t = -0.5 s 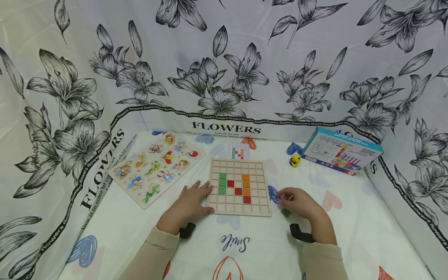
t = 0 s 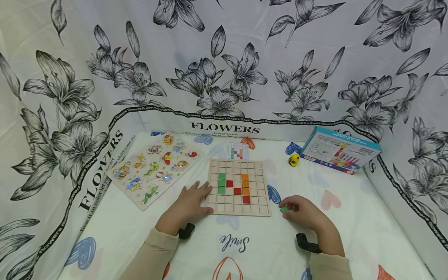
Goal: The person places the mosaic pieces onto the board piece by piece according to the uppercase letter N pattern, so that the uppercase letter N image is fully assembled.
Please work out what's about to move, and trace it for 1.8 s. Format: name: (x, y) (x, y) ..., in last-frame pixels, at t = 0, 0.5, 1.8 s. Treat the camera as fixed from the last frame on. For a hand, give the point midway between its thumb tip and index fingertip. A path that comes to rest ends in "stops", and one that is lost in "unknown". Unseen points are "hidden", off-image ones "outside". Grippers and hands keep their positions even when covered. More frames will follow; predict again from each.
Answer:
right hand: (277, 213) (278, 202) unknown

